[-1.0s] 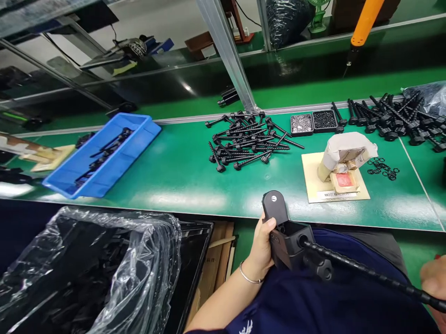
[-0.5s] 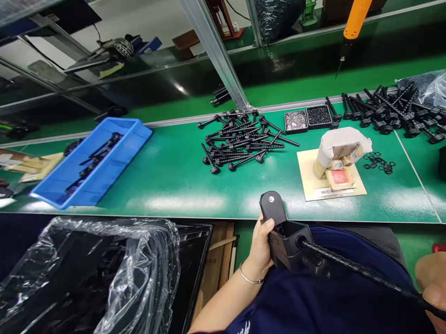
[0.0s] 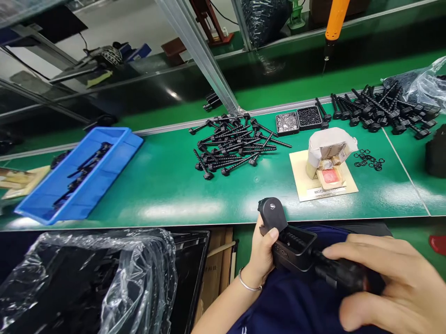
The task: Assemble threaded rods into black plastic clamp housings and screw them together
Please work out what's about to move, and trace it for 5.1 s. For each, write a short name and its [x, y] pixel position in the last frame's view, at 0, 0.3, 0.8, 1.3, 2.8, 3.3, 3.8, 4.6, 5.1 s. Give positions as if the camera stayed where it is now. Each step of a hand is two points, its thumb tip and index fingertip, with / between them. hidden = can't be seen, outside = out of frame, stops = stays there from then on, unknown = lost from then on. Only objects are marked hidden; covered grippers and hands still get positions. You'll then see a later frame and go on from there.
black plastic clamp housing: [291, 243] [292, 246] [294, 244] [296, 244] [296, 251] [297, 247] stops
left hand: [277, 227]/[280, 222] [280, 226]/[283, 224] [279, 229]/[281, 221] [290, 249]/[269, 223] [293, 258]/[278, 234] [294, 254]/[277, 233] [296, 253]/[279, 232] stops

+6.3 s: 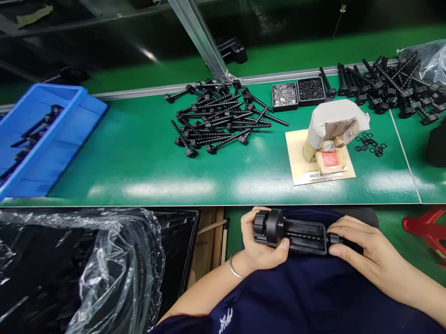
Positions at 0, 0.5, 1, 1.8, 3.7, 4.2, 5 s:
black plastic clamp housing: [291, 233] [292, 236] [292, 229] hidden hidden [356, 142] [358, 145]
right hand: [328, 244]/[322, 240] [329, 246]/[327, 238] [337, 240]/[328, 236] unknown

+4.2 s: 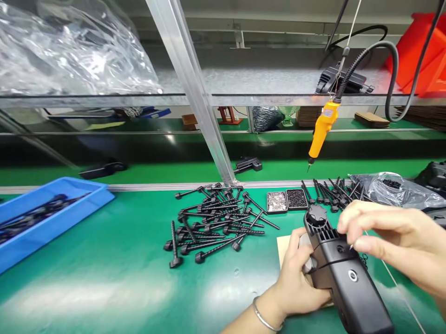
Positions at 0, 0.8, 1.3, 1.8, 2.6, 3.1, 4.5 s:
black plastic clamp housing: [343, 274] [346, 278] [350, 263] [344, 264] [339, 267] [342, 268] [352, 269]
small silver washer: hidden [341, 249] [354, 250] [346, 250] [338, 246] hidden hidden
small black screw: hidden hidden hidden hidden [323, 183] [343, 248] [350, 246]
left hand: [340, 285]/[332, 251] [340, 290]/[329, 251] [346, 289]/[336, 243] [348, 289]/[338, 250] [344, 281]/[338, 250] [342, 278]/[339, 245] [345, 283]/[340, 244]
right hand: [349, 235]/[353, 248] [360, 256]/[341, 264] unknown

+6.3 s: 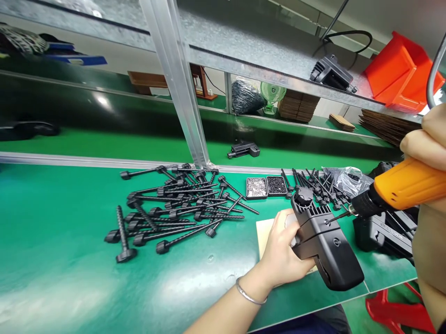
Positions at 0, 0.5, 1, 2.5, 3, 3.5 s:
black plastic clamp housing: [326, 241] [326, 240] [324, 239] [314, 240] [364, 189] [403, 210]
left hand: [318, 251]/[318, 227] [319, 250]/[317, 231] [315, 250]/[316, 232] [292, 257]/[297, 217] [284, 239]/[288, 216] [294, 239]/[296, 219]

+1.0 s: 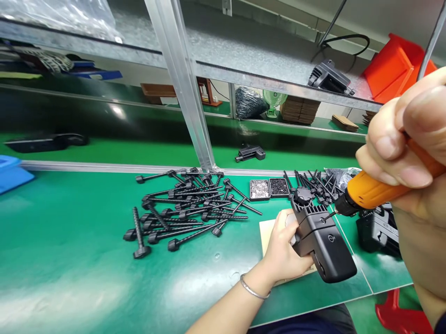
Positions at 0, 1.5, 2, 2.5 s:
black plastic clamp housing: [323, 238] [313, 238] [360, 188] [406, 209]
left hand: [315, 248]/[315, 230] [291, 253]/[297, 216] [284, 237]/[289, 215] [294, 237]/[296, 219]

